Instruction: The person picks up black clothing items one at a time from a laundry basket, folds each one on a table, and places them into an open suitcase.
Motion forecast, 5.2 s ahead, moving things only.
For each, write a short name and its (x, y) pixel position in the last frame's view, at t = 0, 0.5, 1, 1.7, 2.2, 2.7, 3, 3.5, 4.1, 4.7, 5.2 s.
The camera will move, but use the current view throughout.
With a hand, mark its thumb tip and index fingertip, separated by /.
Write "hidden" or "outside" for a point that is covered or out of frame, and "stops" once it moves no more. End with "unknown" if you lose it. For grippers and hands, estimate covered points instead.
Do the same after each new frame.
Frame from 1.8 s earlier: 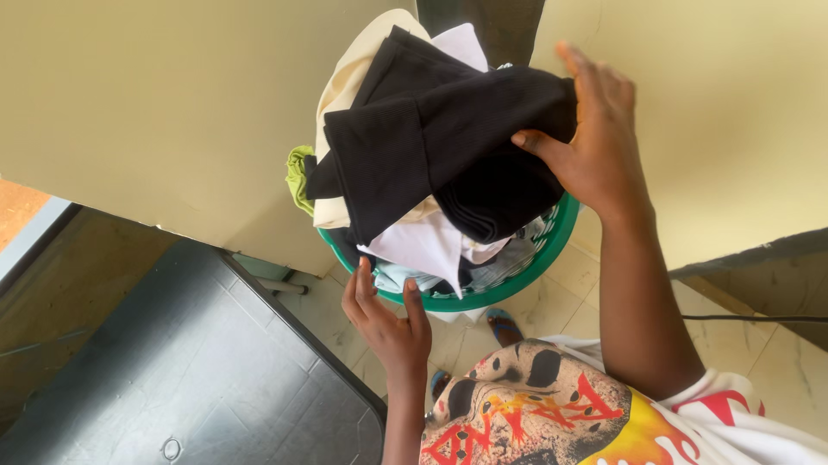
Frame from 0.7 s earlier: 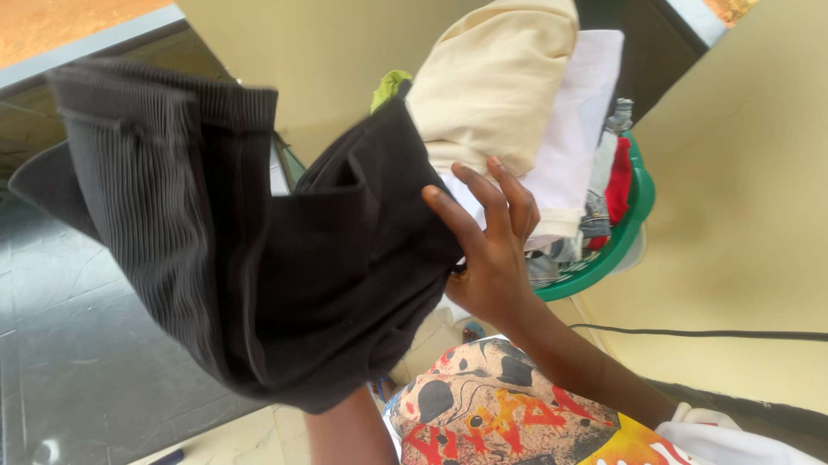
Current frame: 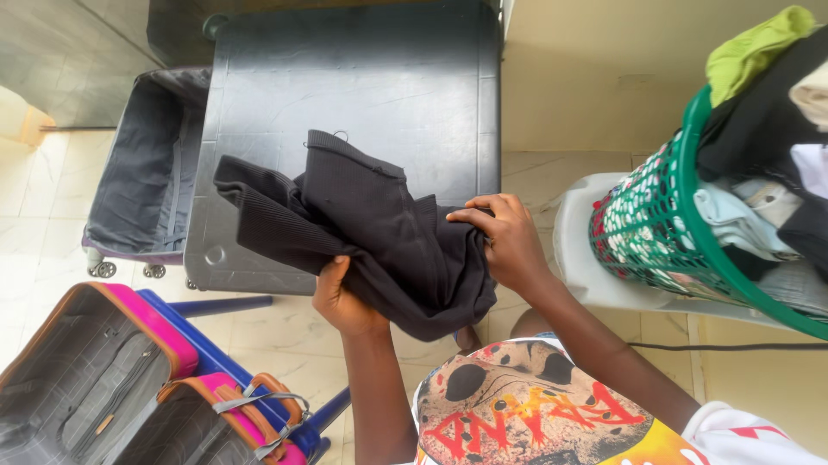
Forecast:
black ribbed leggings: (369, 232) (335, 221) (289, 163) (339, 163) (359, 173) (356, 166) (360, 175) (358, 167) (364, 188) (364, 182) (364, 195)
left hand: (338, 259)/(340, 246) (332, 226)/(301, 210) (282, 163)/(253, 131) (324, 174)/(318, 166) (312, 190)/(273, 174) (372, 205)/(370, 214) (345, 204)/(341, 207) (342, 168)/(341, 172) (327, 196)/(333, 178) (338, 191)/(335, 185) (337, 187)/(333, 178)
right hand: (477, 229)/(452, 215) (404, 212)/(399, 199) (294, 176)/(312, 142) (341, 179)/(350, 156) (413, 152)/(423, 156) (357, 195)/(360, 182) (383, 190)/(379, 181) (364, 219)/(363, 211) (366, 214)/(367, 195) (354, 212)/(355, 202) (351, 218)/(353, 210)

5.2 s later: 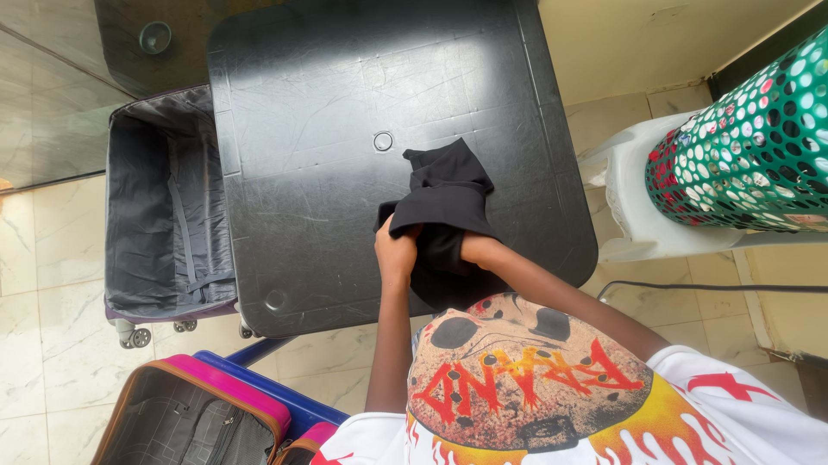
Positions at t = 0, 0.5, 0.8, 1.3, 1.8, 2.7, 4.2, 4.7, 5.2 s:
black ribbed leggings: (442, 217) (450, 220) (447, 221) (460, 218) (459, 225) (470, 217) (413, 231) (419, 224) (450, 200)
left hand: (421, 217)/(412, 207) (471, 251)/(464, 221) (475, 255)/(428, 215) (490, 263)/(483, 237) (447, 238)/(449, 222) (462, 236)/(449, 217) (317, 252)/(318, 249) (371, 253)/(361, 247) (406, 229)/(403, 223)
right hand: (428, 242)/(426, 231) (447, 253)/(448, 241) (429, 241)/(432, 229) (491, 274)/(497, 264) (462, 274)/(463, 264) (472, 248)/(467, 240) (529, 134)/(533, 119) (414, 227)/(406, 225) (424, 232)/(417, 234)

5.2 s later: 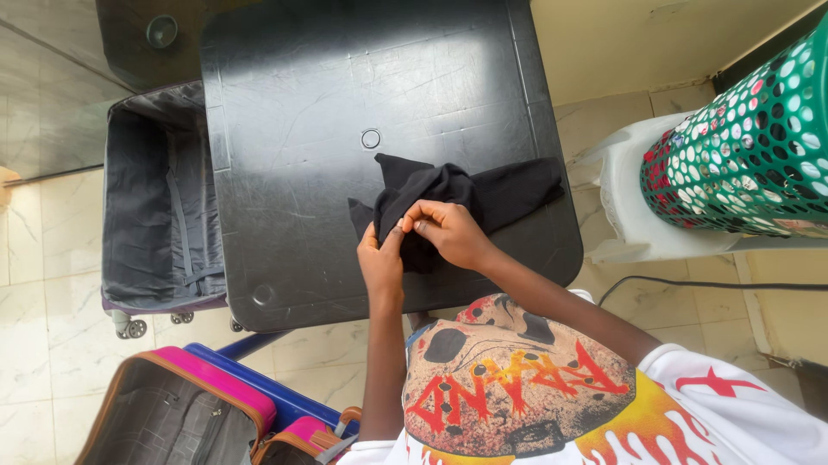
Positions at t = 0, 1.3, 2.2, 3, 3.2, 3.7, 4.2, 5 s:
black ribbed leggings: (442, 194) (485, 209) (481, 217) (492, 224) (500, 230) (460, 244) (435, 217) (454, 224)
left hand: (398, 223)/(395, 216) (486, 264)/(486, 234) (468, 232)/(448, 220) (469, 242)/(454, 225) (494, 269)/(493, 260) (338, 233)/(334, 229) (198, 328)/(207, 301) (391, 238)/(388, 232)
right hand: (416, 226)/(409, 228) (478, 233)/(469, 227) (498, 279)/(488, 274) (490, 271)/(480, 265) (500, 279)/(489, 274) (501, 271)/(490, 265) (656, 114)/(653, 94) (456, 217)/(451, 196)

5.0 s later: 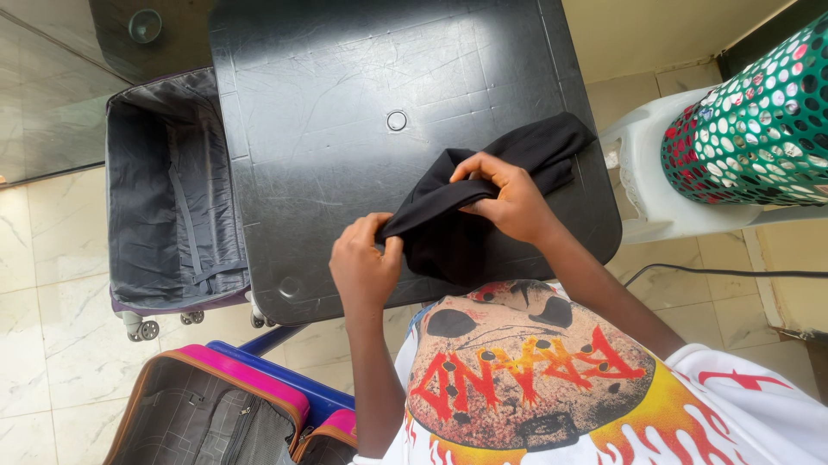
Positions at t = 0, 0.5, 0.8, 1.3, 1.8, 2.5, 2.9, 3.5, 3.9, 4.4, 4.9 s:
black ribbed leggings: (459, 213) (453, 203) (451, 209) (460, 212) (458, 222) (437, 208) (458, 207) (481, 232) (465, 208) (468, 206) (456, 202)
left hand: (395, 229)/(392, 224) (409, 210)/(416, 211) (432, 233)/(413, 202) (387, 210)/(396, 219) (395, 224)/(386, 218) (424, 253)/(407, 232) (337, 234)/(323, 225) (458, 244)/(449, 216) (381, 203)/(369, 193) (369, 201)/(364, 188) (368, 173)/(385, 163)
right hand: (460, 206)/(456, 185) (445, 217)/(444, 164) (448, 205)/(440, 198) (473, 197)/(464, 158) (465, 236)/(475, 207) (447, 234)/(433, 208) (492, 173)/(509, 158) (461, 228)/(457, 213) (512, 178)/(521, 162) (542, 152)/(547, 141) (497, 192)/(505, 156)

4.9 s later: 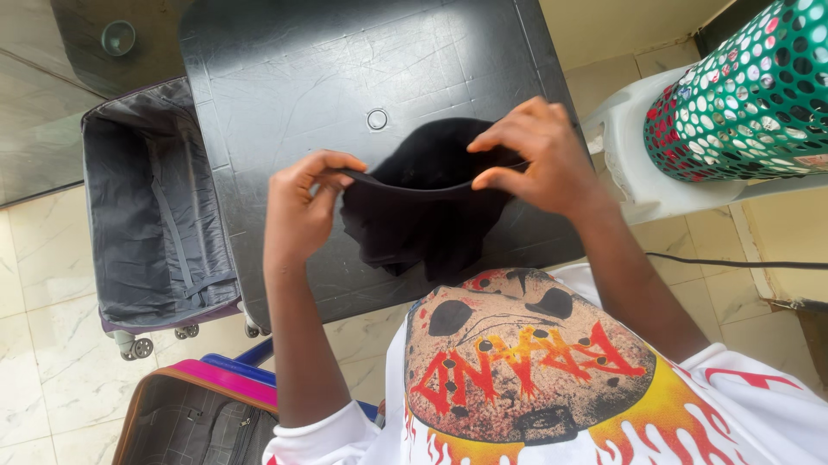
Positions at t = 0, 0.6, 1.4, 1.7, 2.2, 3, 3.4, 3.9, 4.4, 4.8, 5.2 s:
black ribbed leggings: (433, 200) (449, 213) (451, 226) (425, 213) (425, 178) (453, 194) (475, 213) (478, 213) (463, 177) (458, 181) (463, 187)
left hand: (343, 178)/(359, 167) (364, 183)/(377, 184) (397, 208)/(401, 197) (329, 212)/(325, 200) (285, 222)/(267, 204) (405, 210)/(388, 162) (465, 211)/(456, 161) (463, 219)/(435, 203) (364, 213)/(336, 196) (372, 201)/(342, 196) (329, 215)/(316, 202)
right hand: (474, 188)/(479, 150) (435, 183)/(436, 172) (422, 218)/(422, 188) (476, 196)/(472, 160) (567, 136)/(558, 108) (481, 192)/(493, 163) (471, 211)/(478, 178) (473, 203)/(490, 176) (564, 110)/(608, 100) (601, 68)/(585, 98) (591, 87)/(572, 109)

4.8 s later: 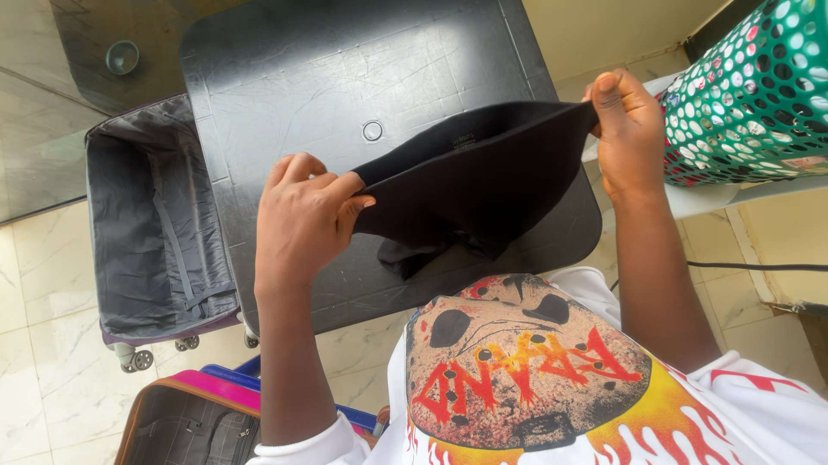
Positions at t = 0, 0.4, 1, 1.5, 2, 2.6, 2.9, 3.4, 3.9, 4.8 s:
black ribbed leggings: (466, 183) (470, 190) (456, 205) (438, 176) (437, 201) (428, 210) (436, 207) (431, 168) (410, 207) (459, 169)
left hand: (381, 201)/(352, 196) (337, 215)/(326, 201) (346, 255)/(339, 234) (314, 232)/(313, 218) (305, 252)/(301, 236) (317, 247)/(314, 233) (304, 287)/(305, 271) (397, 167)/(400, 154) (383, 194)/(370, 172) (292, 229)/(307, 213)
right hand: (609, 78)/(592, 106) (599, 95)/(579, 116) (568, 166)/(564, 146) (574, 121)/(568, 86) (576, 119)/(580, 90) (529, 137)/(528, 132) (590, 122)/(579, 124) (433, 153)/(432, 149) (373, 192)/(382, 149) (485, 54)/(490, 58)

